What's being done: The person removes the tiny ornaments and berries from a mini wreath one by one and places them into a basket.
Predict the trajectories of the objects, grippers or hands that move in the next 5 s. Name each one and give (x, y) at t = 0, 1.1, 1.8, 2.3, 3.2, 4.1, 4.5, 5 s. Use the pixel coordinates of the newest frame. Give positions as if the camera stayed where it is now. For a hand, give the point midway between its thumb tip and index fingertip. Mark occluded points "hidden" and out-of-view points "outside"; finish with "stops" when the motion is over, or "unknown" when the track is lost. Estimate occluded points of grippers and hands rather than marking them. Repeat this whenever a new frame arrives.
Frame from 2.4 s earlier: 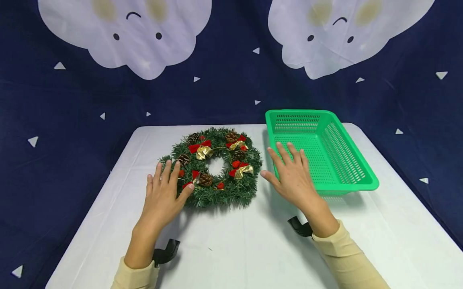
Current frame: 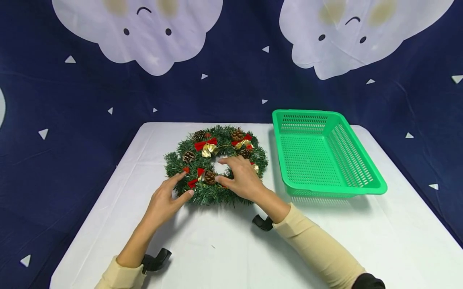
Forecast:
round brown pine cone: (211, 177) (211, 177) (211, 176) (211, 176) (212, 174) (219, 165) (227, 161) (236, 156)
right hand: (217, 170) (211, 174) (209, 177) (209, 178) (209, 175) (217, 166) (226, 161) (236, 156)

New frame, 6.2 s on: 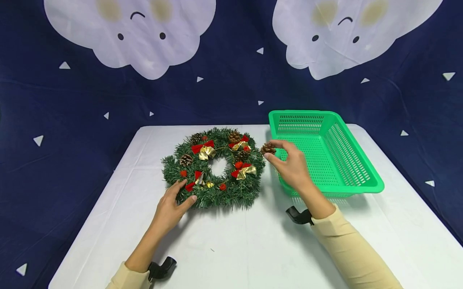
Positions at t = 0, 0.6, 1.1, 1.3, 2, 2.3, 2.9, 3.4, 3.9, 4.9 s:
round brown pine cone: (268, 149) (280, 148) (291, 148) (296, 148) (308, 149) (311, 150) (311, 152) (310, 156) (307, 159) (295, 177)
right hand: (268, 149) (280, 147) (291, 146) (297, 147) (309, 147) (312, 147) (312, 149) (310, 152) (306, 157) (307, 153)

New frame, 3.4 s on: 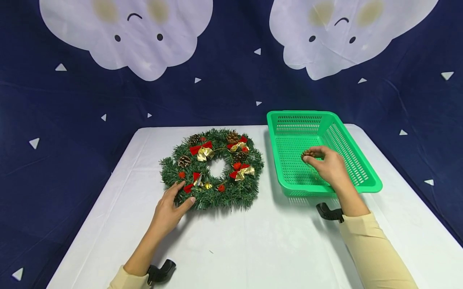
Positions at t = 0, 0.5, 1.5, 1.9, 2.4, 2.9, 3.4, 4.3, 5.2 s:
round brown pine cone: (308, 156) (305, 159) (293, 178) stops
right hand: (308, 153) (305, 157) (305, 153) (296, 149) (281, 146) (268, 145) (258, 145) (242, 151) (241, 151)

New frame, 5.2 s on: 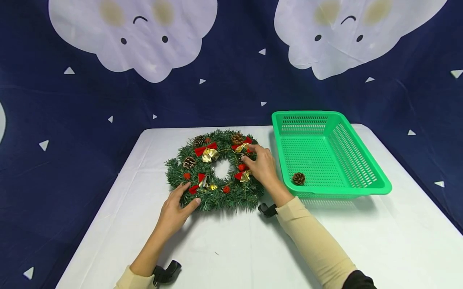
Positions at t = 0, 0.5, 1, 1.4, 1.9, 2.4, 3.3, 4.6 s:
white-tipped pine cone: (247, 157) (247, 156) (246, 157) (246, 157) (247, 153) (245, 149) (256, 144) (288, 148)
right hand: (246, 152) (244, 153) (245, 154) (246, 153) (248, 150) (244, 145) (257, 140) (291, 144)

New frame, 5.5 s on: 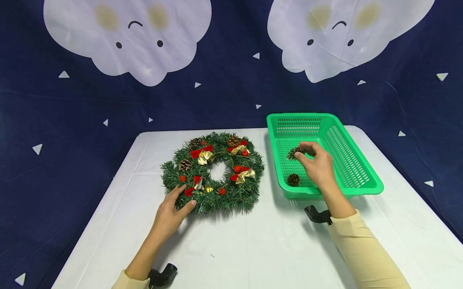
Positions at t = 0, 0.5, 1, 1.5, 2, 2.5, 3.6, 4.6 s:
white-tipped pine cone: (296, 153) (301, 155) (304, 159) (306, 160) (307, 162) (320, 176) stops
right hand: (299, 148) (304, 150) (306, 153) (306, 155) (307, 157) (307, 155) (285, 149) (255, 144)

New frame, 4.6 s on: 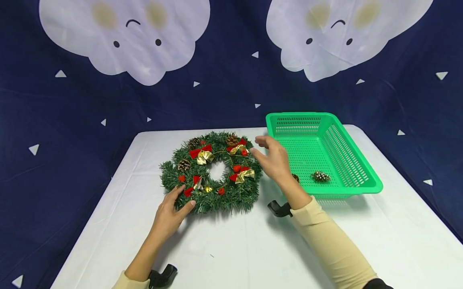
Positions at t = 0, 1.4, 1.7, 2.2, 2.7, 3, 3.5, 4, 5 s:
right hand: (254, 144) (231, 133) (231, 128) (231, 125) (232, 128) (232, 130) (231, 134) (231, 135) (231, 138)

